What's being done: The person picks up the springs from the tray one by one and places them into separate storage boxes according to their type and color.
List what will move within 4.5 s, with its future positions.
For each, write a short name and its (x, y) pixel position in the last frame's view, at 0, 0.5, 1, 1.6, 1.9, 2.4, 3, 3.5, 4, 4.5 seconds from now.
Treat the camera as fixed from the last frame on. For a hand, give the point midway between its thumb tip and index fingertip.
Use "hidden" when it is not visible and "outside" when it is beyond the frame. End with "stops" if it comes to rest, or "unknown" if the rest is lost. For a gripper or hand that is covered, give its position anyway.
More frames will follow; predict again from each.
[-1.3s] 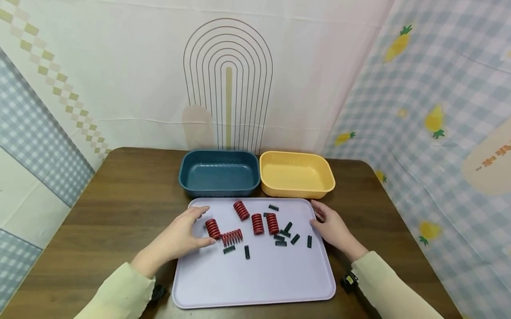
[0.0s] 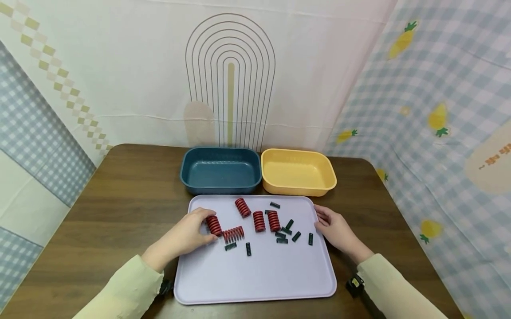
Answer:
large red spring: (214, 225) (211, 221) (204, 203) (202, 194) (205, 192) (201, 179) (202, 175) (206, 182) (226, 185) (226, 185)
left hand: (218, 225) (215, 220) (208, 203) (206, 193) (208, 190) (204, 178) (205, 174) (204, 174) (207, 176) (223, 202)

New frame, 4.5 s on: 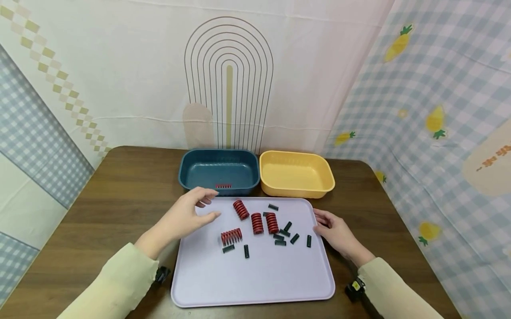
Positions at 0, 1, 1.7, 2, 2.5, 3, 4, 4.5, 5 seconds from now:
large red spring: (232, 237) (232, 237) (231, 236) (231, 235) (229, 226) (220, 202) (206, 178) stops
left hand: (221, 204) (233, 235) (231, 238) (231, 237) (228, 227) (220, 204) (208, 179) stops

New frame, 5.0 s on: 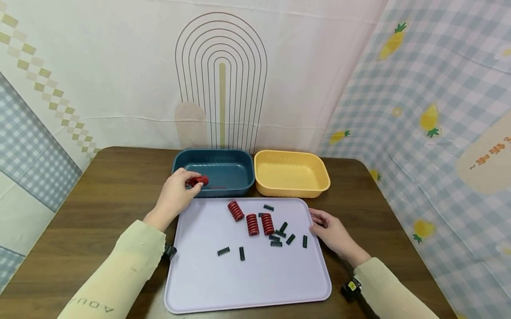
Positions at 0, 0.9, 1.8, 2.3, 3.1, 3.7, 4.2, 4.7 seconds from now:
large red spring: (199, 181) (212, 178) stops
small dark green spring: (224, 251) (224, 251) (224, 251) (224, 251) (221, 247) (224, 216) (231, 204) (239, 198)
left hand: (204, 180) (215, 193) (226, 241) (225, 251) (220, 248) (224, 220) (231, 206) (239, 199)

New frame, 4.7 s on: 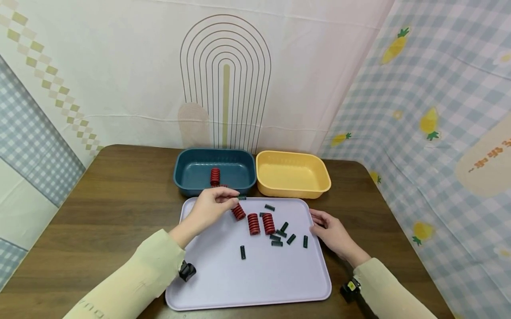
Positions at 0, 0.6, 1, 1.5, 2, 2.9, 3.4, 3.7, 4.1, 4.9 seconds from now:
small dark green spring: (241, 198) (257, 185) (264, 180) (267, 177) (269, 184) (281, 167) stops
small dark green spring: (243, 253) (243, 253) (243, 253) (243, 253) (243, 253) (243, 253) (243, 253) (243, 252) (243, 252) (247, 243)
left hand: (241, 198) (257, 184) (264, 179) (267, 176) (267, 176) (257, 222) (249, 245) (245, 251) (245, 250) (246, 242)

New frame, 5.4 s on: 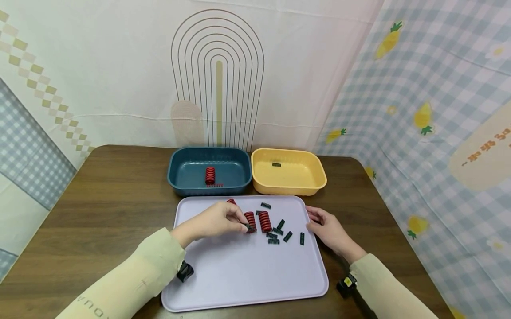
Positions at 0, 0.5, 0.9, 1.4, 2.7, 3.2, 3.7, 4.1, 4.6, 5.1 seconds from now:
small dark green spring: (248, 227) (249, 206) (252, 197) (260, 181) (265, 182) (260, 167) stops
left hand: (248, 228) (249, 208) (253, 199) (261, 185) (265, 174) (258, 178) (237, 198) (221, 209) (196, 215) (186, 218)

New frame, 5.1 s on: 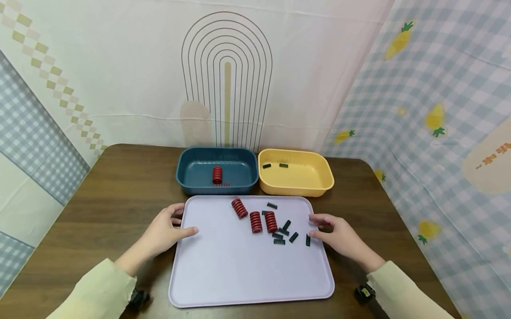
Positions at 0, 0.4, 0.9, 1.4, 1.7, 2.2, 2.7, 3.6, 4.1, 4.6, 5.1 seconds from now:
small dark green spring: (308, 240) (308, 240) (309, 239) (309, 234) (311, 221) (321, 190) (320, 182) (314, 179) (309, 173) stops
right hand: (310, 225) (308, 234) (308, 237) (307, 233) (311, 221) (322, 191) (320, 181) (314, 177) (315, 178) (313, 193) (302, 221)

